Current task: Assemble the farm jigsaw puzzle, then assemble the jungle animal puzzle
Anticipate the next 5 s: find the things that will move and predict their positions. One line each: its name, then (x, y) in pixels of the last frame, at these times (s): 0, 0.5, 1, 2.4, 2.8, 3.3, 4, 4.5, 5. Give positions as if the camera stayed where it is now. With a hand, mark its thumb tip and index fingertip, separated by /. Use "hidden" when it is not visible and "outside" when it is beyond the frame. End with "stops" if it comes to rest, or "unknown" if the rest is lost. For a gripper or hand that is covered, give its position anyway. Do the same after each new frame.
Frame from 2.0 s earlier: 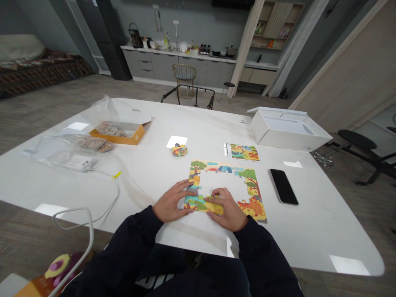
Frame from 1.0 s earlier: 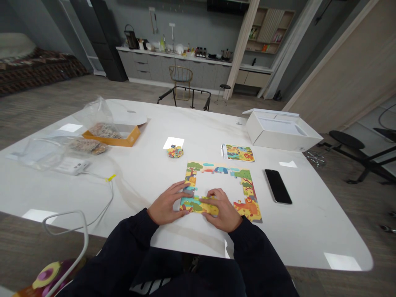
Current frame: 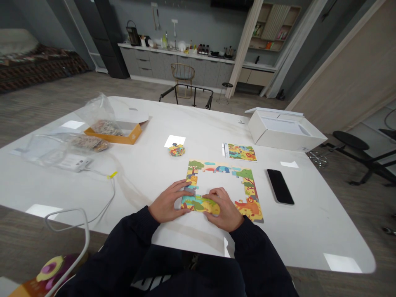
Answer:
green and yellow puzzle edge section: (207, 205) (209, 205) (214, 204) (228, 208) (229, 208) (224, 208) stops
left hand: (188, 209)/(195, 195) (189, 209)/(195, 195) (195, 211)/(199, 195) (228, 217)/(234, 214) (225, 218)/(234, 212) (215, 216)/(219, 211) (224, 174)/(226, 168) stops
right hand: (207, 212)/(202, 197) (208, 211)/(205, 198) (217, 211)/(219, 192) (248, 209)/(244, 202) (247, 209)/(243, 201) (241, 210)/(241, 200) (235, 177)/(232, 168) stops

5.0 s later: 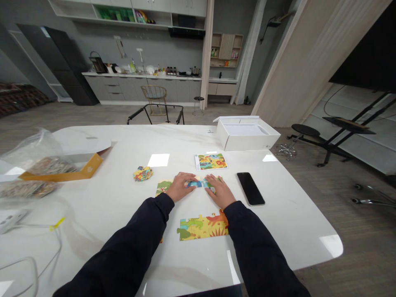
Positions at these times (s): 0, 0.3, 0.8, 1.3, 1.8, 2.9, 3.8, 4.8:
left hand: (195, 186)/(198, 182) (196, 187)/(200, 183) (197, 187)/(203, 183) (197, 187)/(202, 183) (197, 187)/(203, 185) (150, 209)/(156, 204) (151, 220)/(155, 215) (153, 221)/(154, 210)

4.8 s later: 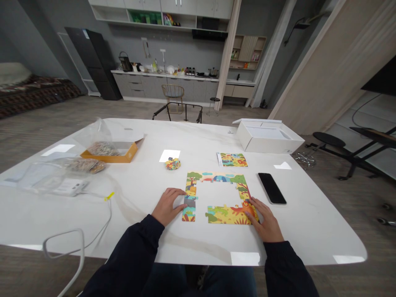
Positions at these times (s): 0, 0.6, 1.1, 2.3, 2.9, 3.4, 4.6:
yellow puzzle piece with dark blue bird: (173, 163) (173, 163) (173, 163) (173, 160) (210, 181) (210, 186) (214, 198)
left hand: (186, 203)/(186, 195) (185, 203)/(187, 196) (185, 203)/(187, 196) (175, 164)/(168, 157) (206, 192)/(204, 180) (206, 194)/(207, 184) (209, 205)/(215, 203)
right hand: (247, 212)/(248, 200) (252, 210)/(248, 200) (250, 210)/(249, 200) (249, 211)/(250, 201) (213, 184)/(214, 182) (210, 185)/(215, 185) (216, 200)/(220, 197)

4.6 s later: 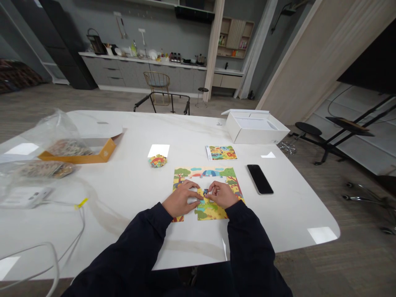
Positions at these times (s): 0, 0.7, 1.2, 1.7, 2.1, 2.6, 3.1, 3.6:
orange lion puzzle piece: (158, 160) (158, 160) (158, 160) (158, 160) (157, 160) (158, 159) (163, 159) (227, 193)
left hand: (199, 202)/(205, 199) (199, 201)/(204, 200) (159, 169)/(161, 166) (158, 166)/(153, 156) (157, 165)/(152, 154) (158, 164)/(155, 156) (166, 164)/(164, 160) (229, 201)/(229, 195)
right hand: (206, 196)/(210, 192) (204, 203)/(208, 196) (204, 193)/(211, 196) (208, 184)/(215, 191) (208, 183)/(215, 191) (219, 174)/(220, 185) (244, 189)/(244, 188) (239, 195)/(234, 188)

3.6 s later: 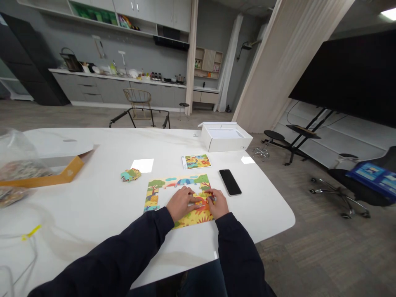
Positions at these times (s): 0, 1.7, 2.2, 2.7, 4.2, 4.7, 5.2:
turquoise and green puzzle piece: (131, 174) (128, 174) (127, 172) (145, 182) (163, 209) stops
left hand: (200, 205)/(201, 201) (131, 178)/(123, 170) (129, 178)/(122, 167) (147, 191)/(134, 175) (162, 218)/(164, 210) (161, 220)/(164, 200) (162, 220)/(163, 201)

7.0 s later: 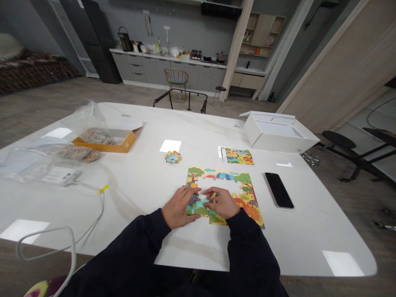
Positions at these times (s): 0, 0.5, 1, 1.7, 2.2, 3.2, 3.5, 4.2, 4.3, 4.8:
left hand: (198, 216)/(202, 192) (199, 216)/(202, 192) (201, 214)/(202, 193) (201, 214)/(202, 193) (200, 214)/(202, 193) (200, 223)/(203, 216) (199, 224)/(202, 217) (196, 223)/(201, 216) (196, 223)/(201, 216) (196, 222)/(204, 216)
right hand: (205, 205)/(204, 196) (206, 203)/(204, 195) (206, 201)/(205, 194) (207, 201)/(204, 194) (207, 201)/(204, 194) (206, 194)/(205, 194) stops

